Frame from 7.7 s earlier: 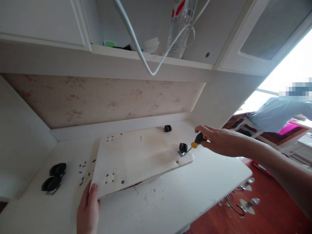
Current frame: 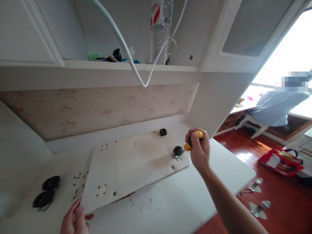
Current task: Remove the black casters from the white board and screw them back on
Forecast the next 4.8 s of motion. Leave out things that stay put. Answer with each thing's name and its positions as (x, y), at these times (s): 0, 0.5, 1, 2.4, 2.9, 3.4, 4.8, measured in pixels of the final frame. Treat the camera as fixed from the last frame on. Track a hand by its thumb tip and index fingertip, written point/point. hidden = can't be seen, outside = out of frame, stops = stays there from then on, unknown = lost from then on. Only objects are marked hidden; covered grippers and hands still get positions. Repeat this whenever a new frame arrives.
yellow and black screwdriver: (189, 146) (181, 140) (197, 146) (189, 144) (186, 142) (180, 139) (181, 140)
left hand: (83, 205)/(82, 199) (83, 205)/(82, 199) (83, 205)/(83, 199) (84, 206)/(84, 199) (83, 206)/(83, 200) (83, 206)/(83, 200) (91, 195)/(85, 188)
right hand: (194, 133)/(192, 133) (184, 129)/(184, 128) (205, 133)/(202, 133) (196, 133)/(195, 133) (192, 129)/(190, 131) (177, 127)/(183, 132) (177, 130)/(182, 130)

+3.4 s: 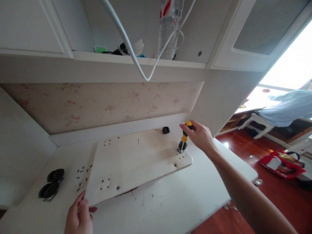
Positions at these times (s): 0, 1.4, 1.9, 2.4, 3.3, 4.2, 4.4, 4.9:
left hand: (87, 199)/(87, 192) (96, 188)/(90, 181) (183, 135)/(191, 126) (194, 132)/(191, 130) (197, 129)/(182, 127) (190, 132)/(185, 132) (177, 137)/(184, 135) (187, 133)/(180, 129)
right hand: (182, 125)/(187, 131) (182, 128)/(187, 129) (185, 134)/(189, 134) (205, 155)/(200, 159) (196, 160)/(189, 160) stops

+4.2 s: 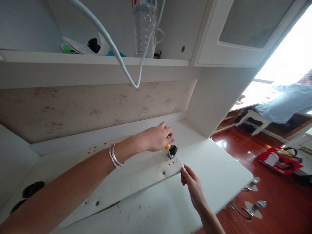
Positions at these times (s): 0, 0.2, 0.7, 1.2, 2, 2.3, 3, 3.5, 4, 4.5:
left hand: (174, 140)/(170, 138) (160, 146)/(168, 142) (171, 140)/(165, 135) (173, 145)/(174, 138) (175, 143)/(168, 138) (167, 142)/(167, 140) (162, 142)/(169, 145) (164, 146)/(167, 142) (168, 144)/(161, 141) (168, 140)/(158, 139)

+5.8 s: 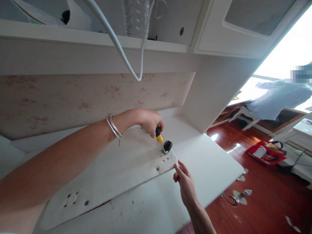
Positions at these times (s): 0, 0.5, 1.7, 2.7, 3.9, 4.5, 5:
yellow and black screwdriver: (159, 138) (158, 137) (161, 139) (162, 139) (162, 139) (162, 141) (165, 143)
left hand: (153, 137)/(160, 134) (154, 137)/(157, 133) (161, 139)/(160, 134) (161, 140)/(160, 135) (161, 140)/(162, 135) (162, 143)/(161, 137) (165, 145)/(164, 140)

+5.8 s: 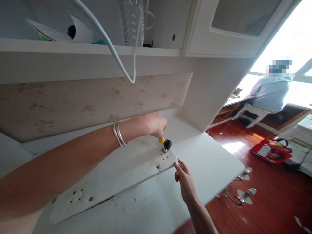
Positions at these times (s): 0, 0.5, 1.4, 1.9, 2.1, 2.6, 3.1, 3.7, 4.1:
yellow and black screwdriver: (161, 140) (163, 139) (164, 144) (168, 141) (171, 138) (166, 142) (162, 143) stops
left hand: (162, 140)/(160, 134) (160, 137)/(164, 133) (167, 143)/(166, 138) (174, 143)/(176, 133) (176, 143)/(175, 133) (166, 184)/(169, 196) (150, 173)/(158, 180) stops
right hand: (176, 161)/(174, 157) (176, 162)/(174, 157) (176, 162)/(174, 157) (170, 148)/(175, 132) (168, 144)/(170, 131) (166, 130)/(169, 125) (156, 133)/(167, 134) (159, 132)/(167, 131) (160, 135)/(168, 135)

